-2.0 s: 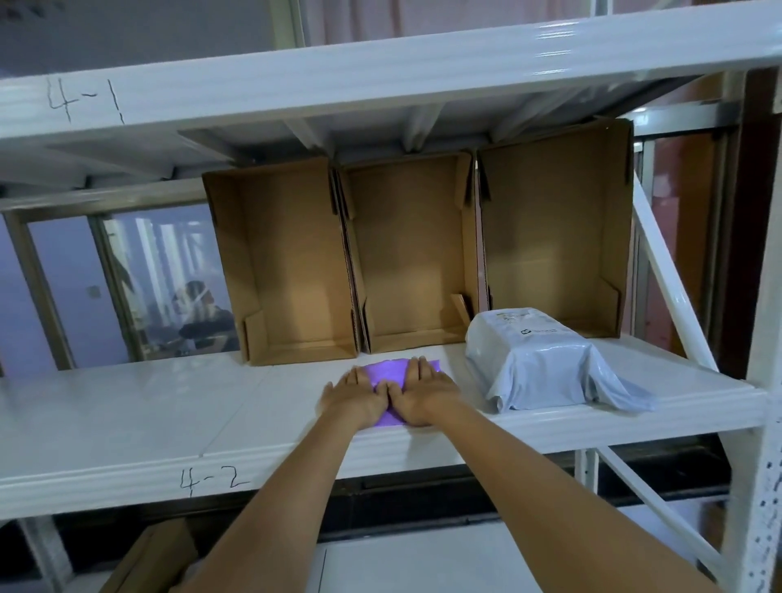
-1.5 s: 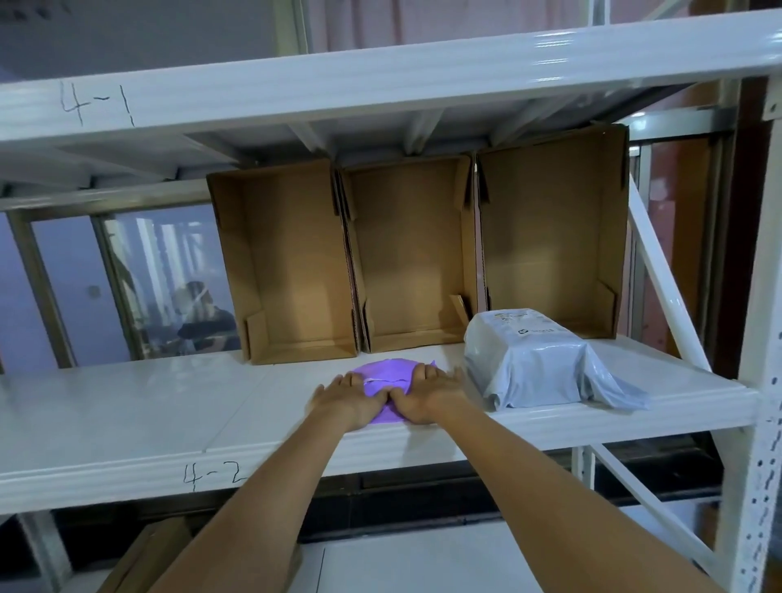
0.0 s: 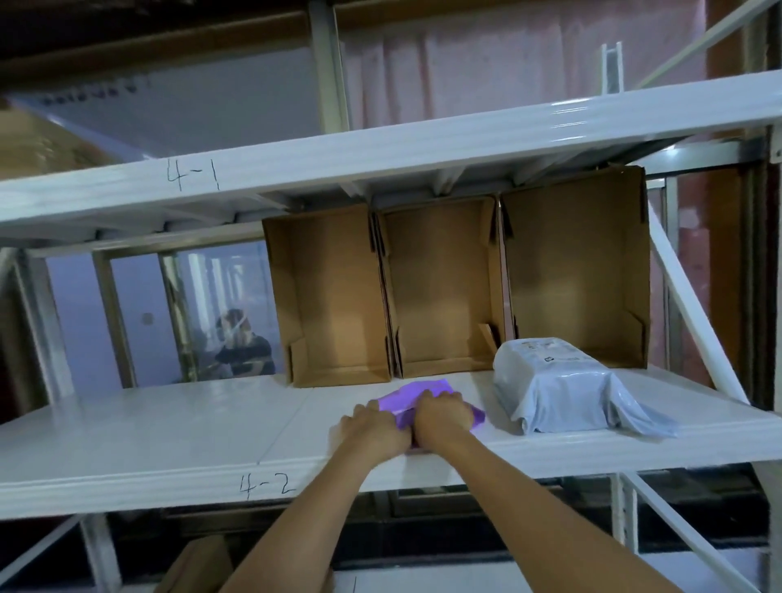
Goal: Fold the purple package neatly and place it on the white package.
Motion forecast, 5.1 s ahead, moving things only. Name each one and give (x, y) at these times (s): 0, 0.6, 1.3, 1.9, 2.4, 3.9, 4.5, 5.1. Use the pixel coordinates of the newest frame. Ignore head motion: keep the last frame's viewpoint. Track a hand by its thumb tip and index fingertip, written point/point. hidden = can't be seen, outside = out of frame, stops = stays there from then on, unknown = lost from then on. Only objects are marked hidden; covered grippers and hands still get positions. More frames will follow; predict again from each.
purple mailer package with white label: (422, 410) (413, 419) (414, 428) (408, 425) (413, 425) (429, 360) (545, 344) (545, 358)
left hand: (410, 423)/(388, 416) (391, 401)/(400, 406) (387, 404)/(384, 409) (390, 399)/(376, 402) (384, 405)/(374, 407) (404, 328)/(416, 347) (499, 316)/(496, 327) (510, 324)/(518, 362)
right hand: (423, 413)/(434, 398) (397, 417)/(402, 395) (409, 396)/(427, 410) (421, 408)/(443, 397) (423, 413)/(446, 394) (439, 325)/(444, 336) (569, 310)/(601, 327) (569, 330)/(603, 346)

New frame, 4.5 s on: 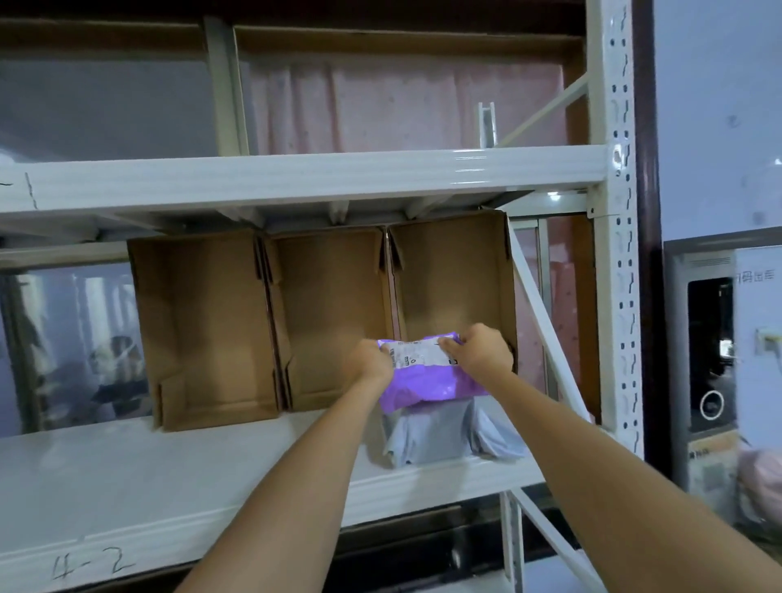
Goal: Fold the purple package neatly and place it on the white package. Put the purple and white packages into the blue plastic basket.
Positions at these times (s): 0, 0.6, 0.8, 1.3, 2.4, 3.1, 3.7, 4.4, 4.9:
purple mailer package with white label: (424, 372) (433, 381) (432, 383) (424, 387) (229, 516) (315, 582) outside outside outside
large grayish-white mailer package: (440, 428) (440, 428) (445, 427) (436, 440) outside outside outside outside outside
left hand: (382, 345)/(382, 355) (397, 352)/(406, 389) (399, 360)/(409, 383) (396, 360)/(414, 377) (254, 458)/(272, 450) (310, 532)/(320, 495) outside outside outside
right hand: (445, 338)/(469, 355) (448, 357)/(481, 370) (449, 361)/(461, 386) (432, 364)/(434, 390) (290, 460)/(306, 445) (353, 521)/(365, 487) outside outside outside

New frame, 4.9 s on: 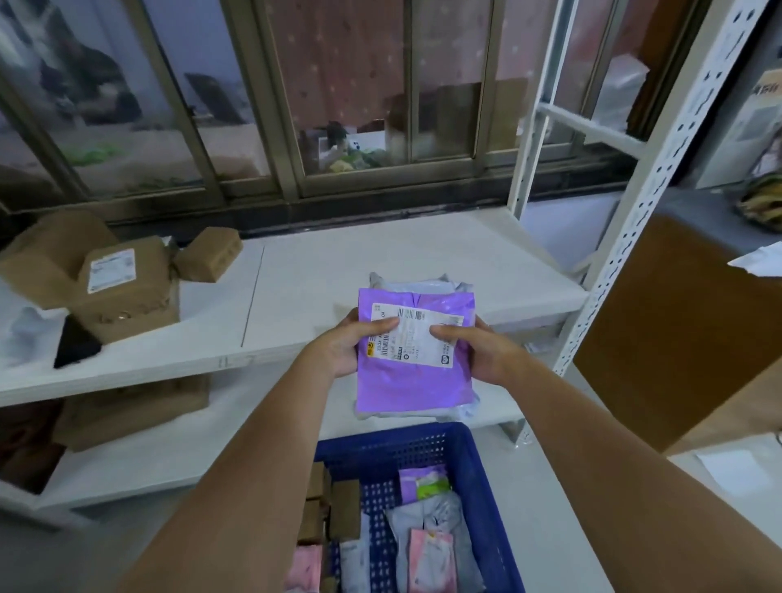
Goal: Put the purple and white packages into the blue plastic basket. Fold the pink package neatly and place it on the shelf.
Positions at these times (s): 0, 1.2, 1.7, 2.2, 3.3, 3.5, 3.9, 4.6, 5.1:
purple mailer package with white label: (415, 351) (433, 541) (444, 574) (449, 591) (446, 582) stops
large grayish-white mailer package: (418, 408) (430, 484) (440, 529) (443, 539) stops
pink mailer package: (304, 570) (304, 570) (304, 570) (304, 570) (304, 570) (293, 566) (294, 562) (310, 544) (362, 465)
small white mailer package: hidden outside outside outside outside outside outside outside (325, 523)
left hand: (401, 323)/(400, 313) (425, 518)/(429, 511) (436, 559)/(431, 554) outside/(418, 588) (266, 571)/(243, 568) (289, 592)/(272, 589) outside outside/(271, 584) (327, 516)/(316, 506)
right hand: (427, 334)/(425, 316) (438, 521)/(438, 509) (444, 551)/(453, 548) (452, 568)/(467, 565) (315, 549)/(328, 538) (295, 568)/(309, 550) (301, 569)/(311, 550) (323, 537)/(322, 533) (371, 452)/(372, 454)

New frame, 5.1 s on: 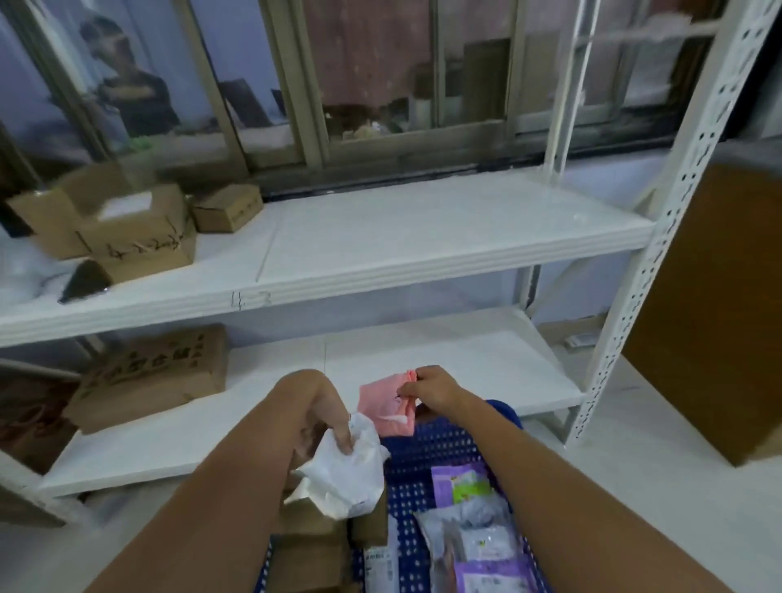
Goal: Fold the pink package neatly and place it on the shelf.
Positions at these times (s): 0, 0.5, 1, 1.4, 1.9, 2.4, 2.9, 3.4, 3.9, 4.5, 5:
pink mailer package: (389, 405) outside hidden outside outside outside outside outside outside outside outside
small white mailer package: (342, 471) (265, 76) outside outside outside outside outside stops
right hand: (399, 391)/(401, 395) outside unknown

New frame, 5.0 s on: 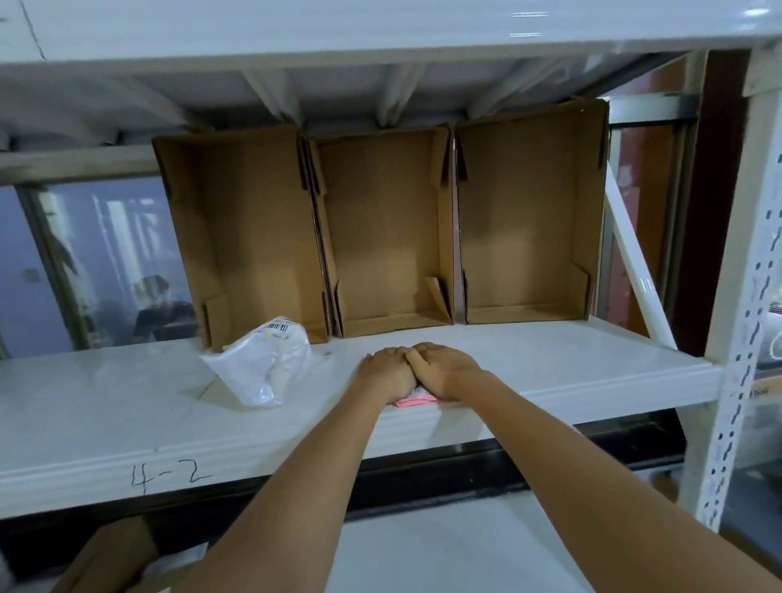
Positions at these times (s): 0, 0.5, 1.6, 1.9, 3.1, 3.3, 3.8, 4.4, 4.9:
pink mailer package: (415, 391) (407, 375) (402, 376) (408, 346) (403, 386) (407, 390) (408, 386) (401, 377) (406, 378)
left hand: (414, 364)/(410, 355) (403, 375)/(395, 343) (393, 352)/(374, 349) (392, 331)/(408, 341) (418, 374)/(407, 350) (414, 373)/(409, 362) (416, 371)/(405, 354) (401, 376)/(389, 352) (390, 370)/(377, 359)
right hand: (408, 346)/(410, 354) (411, 349)/(421, 351) (405, 367)/(410, 349) (390, 313)/(397, 346) (405, 366)/(404, 354) (407, 362)/(407, 360) (406, 356)/(408, 354) (407, 362)/(425, 347) (415, 370)/(438, 357)

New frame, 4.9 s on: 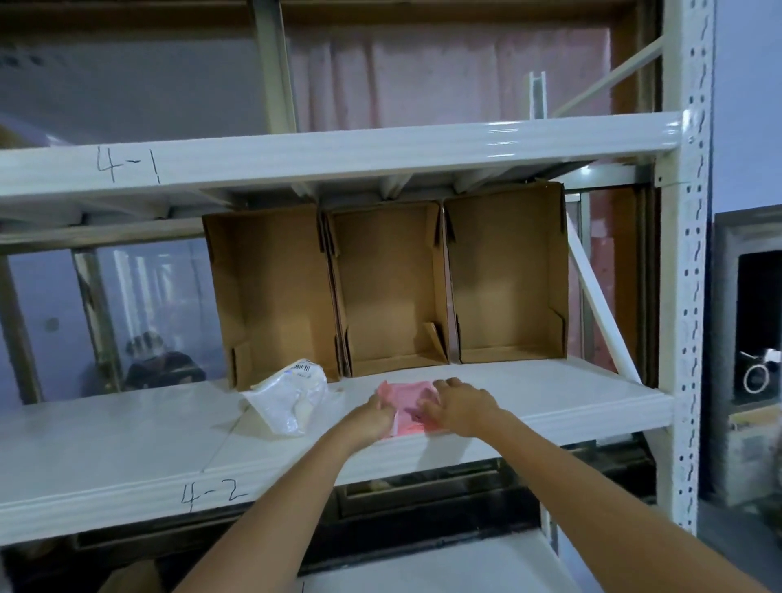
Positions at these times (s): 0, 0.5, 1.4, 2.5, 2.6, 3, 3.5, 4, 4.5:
pink mailer package: (409, 408) (414, 381) (415, 415) (413, 416) (416, 417) (415, 406) (395, 404) stops
left hand: (396, 401)/(385, 393) (390, 362)/(416, 374) (425, 415)/(419, 373) (424, 411)/(418, 391) (421, 410)/(416, 391) (398, 388)/(373, 384) (384, 380)/(384, 392) (400, 405)/(399, 389) (402, 402)/(393, 392)
right hand: (416, 401)/(436, 390) (413, 367)/(413, 376) (401, 425)/(403, 379) (403, 385)/(419, 391) (406, 385)/(421, 393) (423, 399)/(433, 403) (411, 393)/(412, 392) (395, 381)/(400, 389) (400, 378)/(409, 390)

